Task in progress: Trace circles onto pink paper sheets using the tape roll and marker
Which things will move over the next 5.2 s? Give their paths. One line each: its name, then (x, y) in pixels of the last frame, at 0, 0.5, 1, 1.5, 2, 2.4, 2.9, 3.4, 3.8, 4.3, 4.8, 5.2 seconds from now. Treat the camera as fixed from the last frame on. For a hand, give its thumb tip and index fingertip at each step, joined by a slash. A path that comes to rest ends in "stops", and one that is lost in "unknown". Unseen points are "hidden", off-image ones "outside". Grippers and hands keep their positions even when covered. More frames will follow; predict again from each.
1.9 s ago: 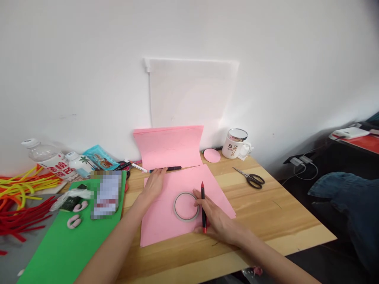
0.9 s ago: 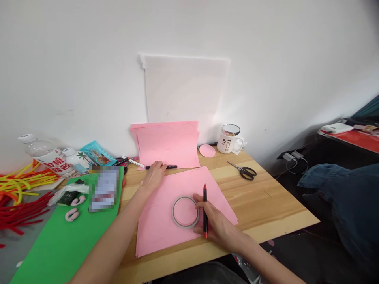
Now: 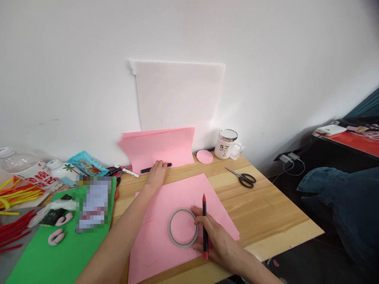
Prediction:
red and black marker: (205, 226) (206, 227) (206, 227) (206, 227) (207, 227) (206, 227) (206, 227) (190, 191) (186, 194) (184, 191) (178, 196) (183, 193)
left hand: (162, 170)/(167, 167) (164, 173)/(165, 171) (164, 191)/(168, 186) (171, 252)/(166, 227) (171, 248)/(165, 222) (187, 251)/(193, 242) (187, 245)/(192, 230) (193, 241)/(192, 224) (194, 244)/(191, 225) (194, 243)/(194, 225) (193, 246)/(197, 226) (190, 245)/(197, 227)
right hand: (199, 246)/(193, 228) (199, 245)/(194, 228) (199, 245)/(194, 229) (196, 246)/(194, 228) (196, 245)/(196, 226) (198, 244)/(195, 228) (199, 244)/(194, 224) (184, 189)/(185, 196) (178, 192)/(182, 201) (179, 193)/(184, 188) (174, 201)/(177, 194) (179, 197)/(182, 191)

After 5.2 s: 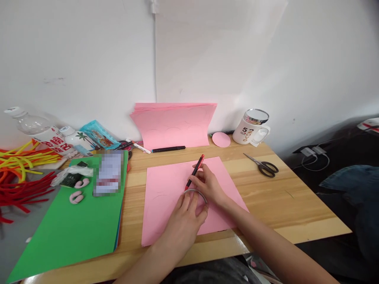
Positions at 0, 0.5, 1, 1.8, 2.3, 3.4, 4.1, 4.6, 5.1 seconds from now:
red and black marker: (195, 172) (220, 179) (228, 184) (241, 234) (229, 265) (226, 265) (217, 274) (226, 172) (166, 196)
left hand: (198, 219)/(206, 205) (199, 216)/(206, 206) (203, 217)/(205, 210) (203, 217)/(205, 213) (200, 219)/(207, 212) (199, 217)/(205, 210) (199, 218)/(206, 208) (192, 219)/(204, 213) (193, 225)/(204, 209)
right hand: (191, 176)/(193, 170) (212, 181)/(217, 175) (221, 186)/(224, 183) (224, 224)/(222, 223) (217, 258)/(212, 258) (218, 260)/(205, 252) (214, 266)/(197, 255) (219, 176)/(220, 170) (171, 203)/(161, 201)

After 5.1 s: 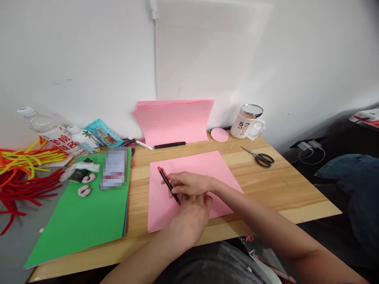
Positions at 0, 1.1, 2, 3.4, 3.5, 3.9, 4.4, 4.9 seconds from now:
tape roll: hidden (194, 196) (191, 195) (220, 185) (220, 186) (218, 186) stops
red and black marker: (169, 185) (175, 171) (215, 159) (218, 155) (218, 155) (218, 155) (218, 155) (215, 154)
left hand: (195, 211)/(205, 197) (200, 207)/(204, 193) (191, 203)/(201, 201) (231, 210)/(230, 202) (230, 210)/(230, 201) (225, 211)/(226, 203) (224, 197)/(226, 184) (222, 198)/(226, 186)
right hand: (173, 191)/(164, 190) (177, 177)/(176, 173) (213, 159)/(212, 158) (215, 155)/(214, 154) (215, 155)/(214, 154) (215, 155)/(214, 154) (215, 155)/(215, 154) (211, 157)/(213, 156)

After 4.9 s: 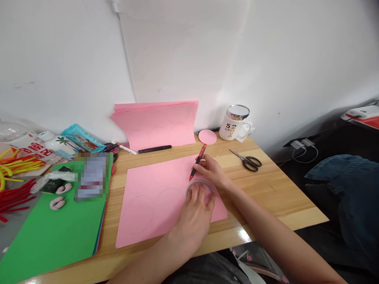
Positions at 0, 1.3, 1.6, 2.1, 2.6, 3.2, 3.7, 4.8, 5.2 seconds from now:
red and black marker: (198, 162) (191, 166) (198, 162) (209, 161) (211, 163) (244, 188) (246, 203) (230, 259) (225, 255)
right hand: (193, 164)/(197, 163) (189, 171)/(188, 163) (195, 166)/(196, 159) (205, 163)/(207, 157) (206, 167)/(210, 160) (233, 188)/(239, 187) (234, 199)/(231, 196) (215, 247)/(210, 241) (213, 246)/(204, 238)

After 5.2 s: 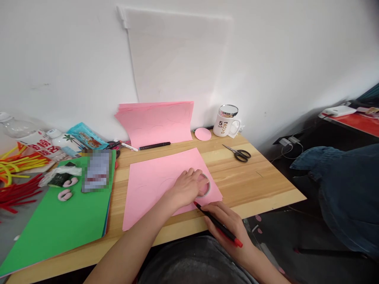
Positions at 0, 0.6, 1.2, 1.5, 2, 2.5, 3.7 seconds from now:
red and black marker: (218, 224) (227, 217) (229, 221) (218, 219) (201, 222) (244, 198) (174, 175)
right hand: (208, 219)/(200, 212) (217, 214)/(211, 207) (218, 217)/(210, 210) (210, 214)/(203, 207) (195, 211)/(189, 203) (228, 193)/(225, 193) (174, 179)/(170, 180)

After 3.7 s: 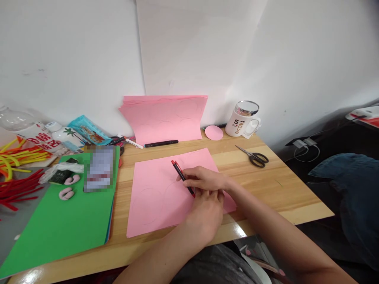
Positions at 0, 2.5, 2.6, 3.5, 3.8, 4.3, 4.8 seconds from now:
red and black marker: (184, 179) hidden hidden (222, 173) (222, 169) (219, 126) (204, 121)
pink paper sheet: (178, 189) (178, 189) (178, 189) (174, 187) (180, 184) (174, 118) (168, 118)
left hand: (214, 205)/(217, 190) (170, 178)/(173, 174) (169, 180)/(172, 176) (171, 181)/(174, 180) (168, 179)/(169, 179) (166, 183)/(168, 185) (168, 182)/(170, 184)

